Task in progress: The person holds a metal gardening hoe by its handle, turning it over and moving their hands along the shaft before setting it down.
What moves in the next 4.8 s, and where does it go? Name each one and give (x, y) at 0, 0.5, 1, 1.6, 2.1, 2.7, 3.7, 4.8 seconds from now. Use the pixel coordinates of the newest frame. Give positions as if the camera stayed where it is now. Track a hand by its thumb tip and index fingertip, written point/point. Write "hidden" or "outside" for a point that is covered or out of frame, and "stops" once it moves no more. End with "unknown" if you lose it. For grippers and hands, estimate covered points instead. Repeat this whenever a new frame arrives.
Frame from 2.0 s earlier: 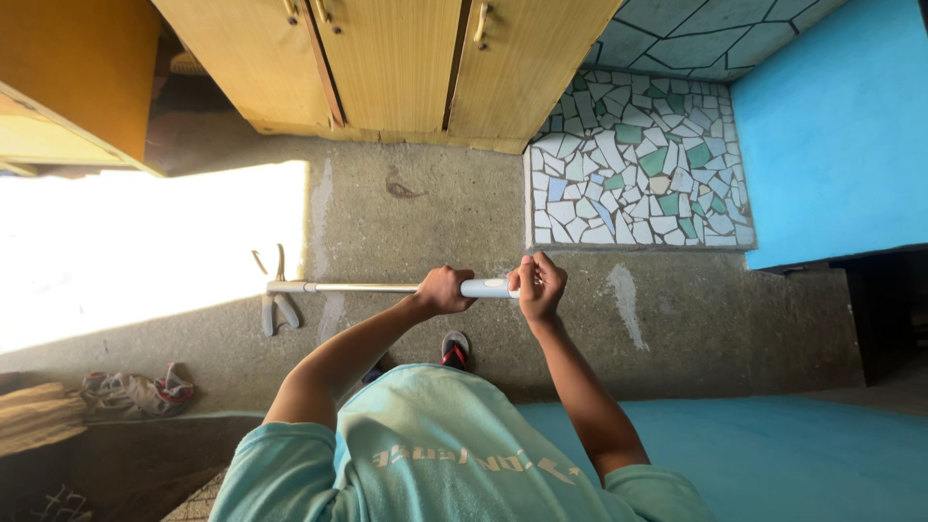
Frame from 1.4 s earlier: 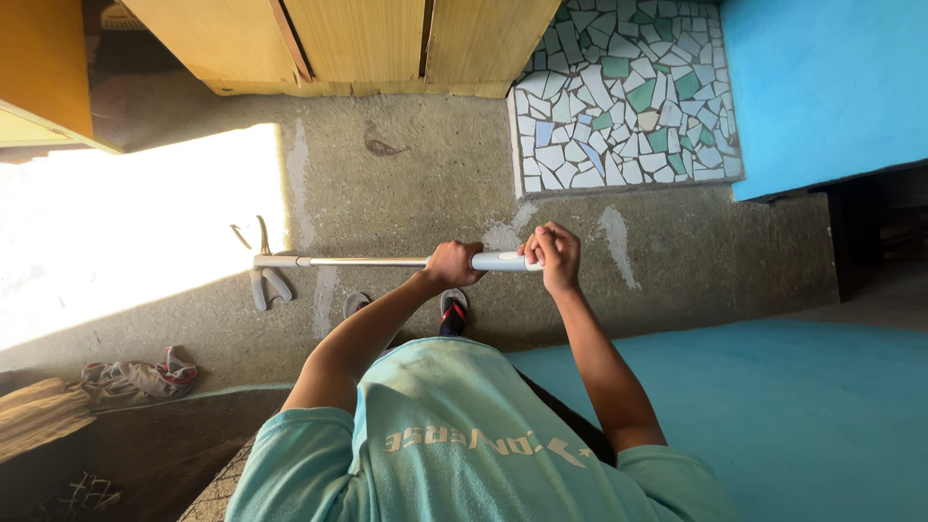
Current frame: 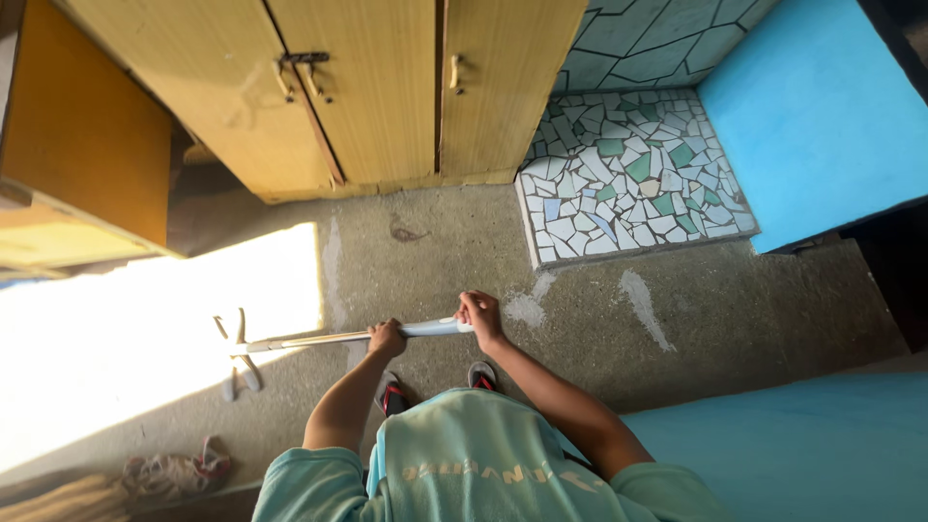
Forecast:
long metal-handled tool with X-shaped head: (348, 336) (403, 325) (412, 321) (424, 326) (425, 324) (424, 318) (379, 325) (454, 310)
left hand: (408, 330)/(401, 318) (472, 322)/(454, 314) (464, 324)/(457, 309) (469, 328)/(460, 314) (467, 329)/(461, 318) (462, 321)/(457, 310) (434, 330)/(425, 319) (517, 306)/(502, 300)
right hand: (462, 295)/(465, 310) (521, 283)/(520, 296) (524, 291)/(530, 307) (534, 292)/(539, 309) (537, 299)/(540, 314) (532, 288)/(537, 305) (486, 300)/(496, 313) (568, 281)/(563, 271)

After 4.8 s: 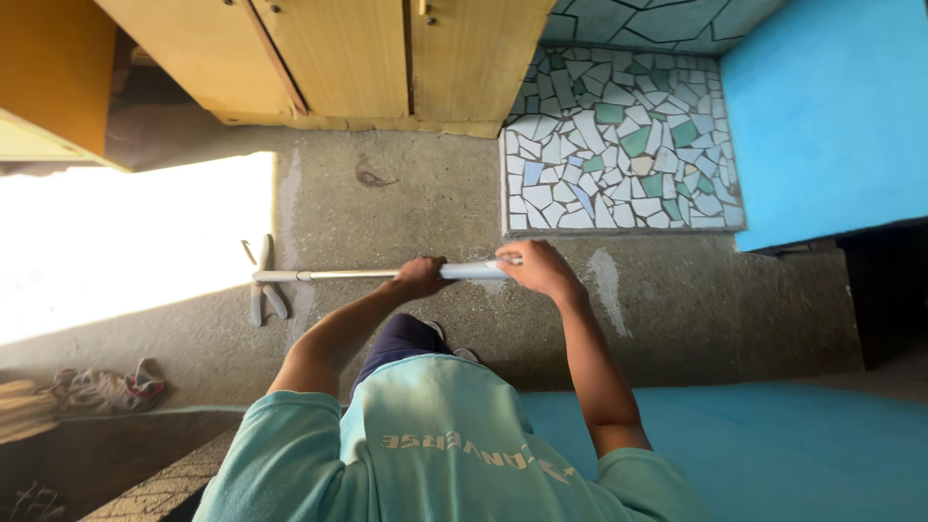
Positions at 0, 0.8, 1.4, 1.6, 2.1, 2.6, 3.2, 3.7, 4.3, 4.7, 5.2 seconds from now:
long metal-handled tool with X-shaped head: (380, 273) (347, 283) (272, 277) (291, 260) (326, 254) (274, 263) (257, 276) (250, 271) (214, 269) (254, 283) (306, 277)
left hand: (454, 280)/(442, 270) (410, 293)/(407, 289) (338, 279)/(324, 275) (362, 252)/(347, 256) (393, 254)/(387, 254) (347, 280)/(345, 273) (327, 292)/(326, 288) (326, 288)/(326, 286) (294, 297)/(293, 288) (324, 294)/(327, 271) (377, 295)/(386, 268)
right hand: (495, 264)/(495, 253) (443, 303)/(452, 294) (363, 306)/(372, 290) (386, 274)/(393, 255) (418, 264)/(409, 246) (368, 288)/(361, 267) (343, 301)/(339, 282) (341, 303)/(341, 285) (297, 320)/(301, 297) (338, 316)/(336, 291) (397, 319)/(397, 300)

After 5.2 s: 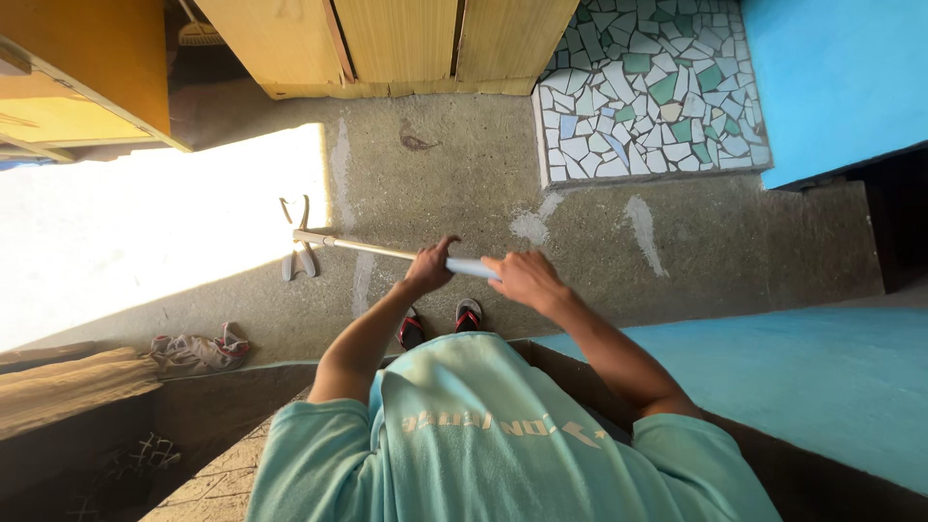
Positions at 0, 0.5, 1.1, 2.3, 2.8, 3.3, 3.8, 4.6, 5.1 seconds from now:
long metal-handled tool with X-shaped head: (392, 252) (367, 244) (329, 251) (341, 255) (361, 255) (371, 263) (338, 242) (331, 242) (326, 249)
left hand: (450, 266)/(457, 240) (424, 262)/(421, 243) (391, 266)/(379, 249) (403, 271)/(401, 264) (423, 271)/(421, 260) (440, 273)/(437, 264) (414, 242)/(409, 234) (408, 250)/(399, 242) (385, 257)/(377, 245)
right hand: (491, 283)/(488, 266) (459, 270)/(454, 251) (410, 275)/(411, 259) (418, 272)/(425, 282) (445, 257)/(455, 276) (469, 257)/(476, 275) (438, 204)/(446, 225) (440, 209)/(445, 230) (410, 237)/(417, 256)

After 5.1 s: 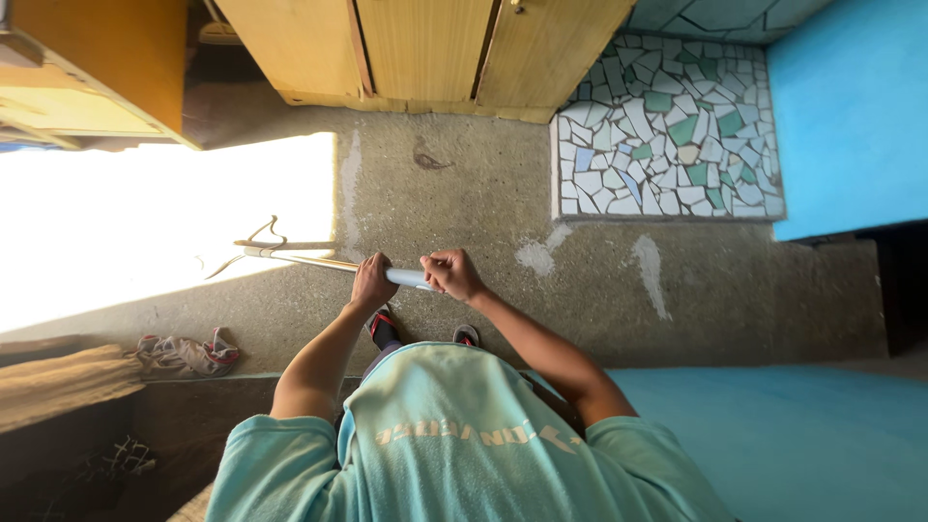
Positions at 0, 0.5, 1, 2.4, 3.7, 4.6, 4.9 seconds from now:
long metal-handled tool with X-shaped head: (339, 265) (366, 266) (425, 283) (307, 261) (270, 281) (349, 278) (352, 278)
left hand: (397, 275)/(390, 263) (425, 283)/(419, 268) (493, 297)/(487, 287) (382, 272)/(375, 266) (365, 284)/(352, 280) (395, 286)/(393, 301) (372, 281)/(394, 291)
right hand: (424, 261)/(430, 280) (450, 265)/(456, 284) (528, 277)/(533, 297) (392, 272)/(407, 284) (361, 307)/(376, 310) (447, 292)/(458, 305) (450, 285)/(461, 304)

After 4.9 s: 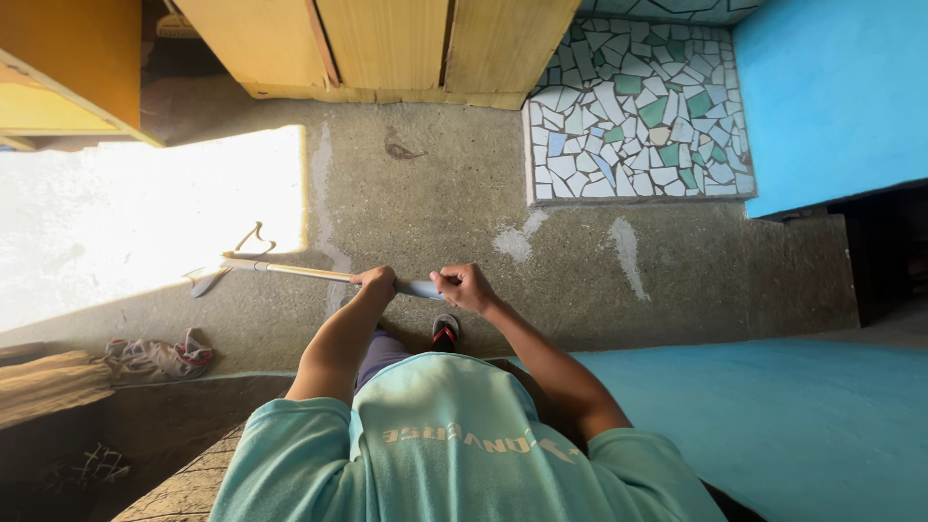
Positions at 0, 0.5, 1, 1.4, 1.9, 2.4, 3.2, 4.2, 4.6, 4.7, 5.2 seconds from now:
long metal-handled tool with X-shaped head: (331, 276) (256, 270) (234, 266) (238, 273) (284, 266) (358, 288) (331, 275) (196, 257) (214, 250) (223, 247) (333, 226)
left hand: (353, 277)/(376, 286) (315, 270)/(291, 285) (298, 258)/(264, 276) (298, 269)/(256, 283) (325, 252)/(297, 269) (398, 267)/(367, 293) (392, 290)/(384, 297) (245, 265)/(234, 246) (289, 261)/(282, 240) (294, 261)/(286, 241) (398, 232)/(394, 215)
right hand: (431, 278)/(443, 297) (351, 279)/(368, 295) (337, 273)/(353, 288) (335, 281)/(352, 298) (368, 262)/(382, 279) (449, 286)/(458, 300) (427, 267)/(438, 285) (304, 250)/(325, 265) (319, 243)/(335, 261) (318, 240)/(339, 258) (450, 184)/(450, 191)

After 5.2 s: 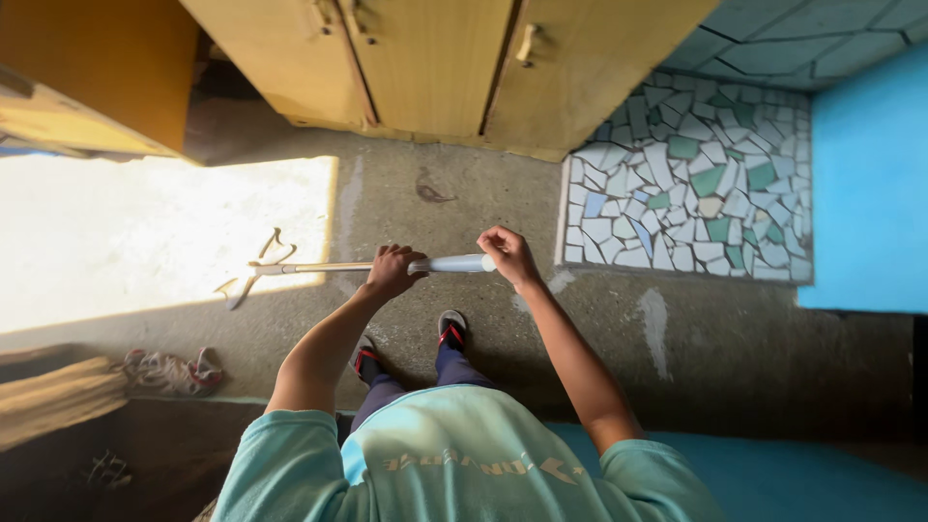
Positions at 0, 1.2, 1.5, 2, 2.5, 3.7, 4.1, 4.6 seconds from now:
long metal-handled tool with X-shaped head: (362, 265) (288, 292) (261, 302) (306, 290) (314, 287) (312, 298) (307, 301) (322, 302)
left hand: (425, 276)/(424, 258) (369, 307)/(365, 301) (340, 317)/(338, 311) (391, 295)/(387, 287) (398, 296)/(389, 288) (399, 307)/(397, 302) (397, 306)/(390, 299) (406, 313)/(399, 299)
right hand: (481, 241)/(481, 247) (387, 318)/(399, 311) (362, 336)/(373, 324) (421, 295)/(426, 284) (425, 288)/(433, 286) (439, 281)/(435, 311) (431, 281)/(432, 311) (443, 293)/(446, 322)

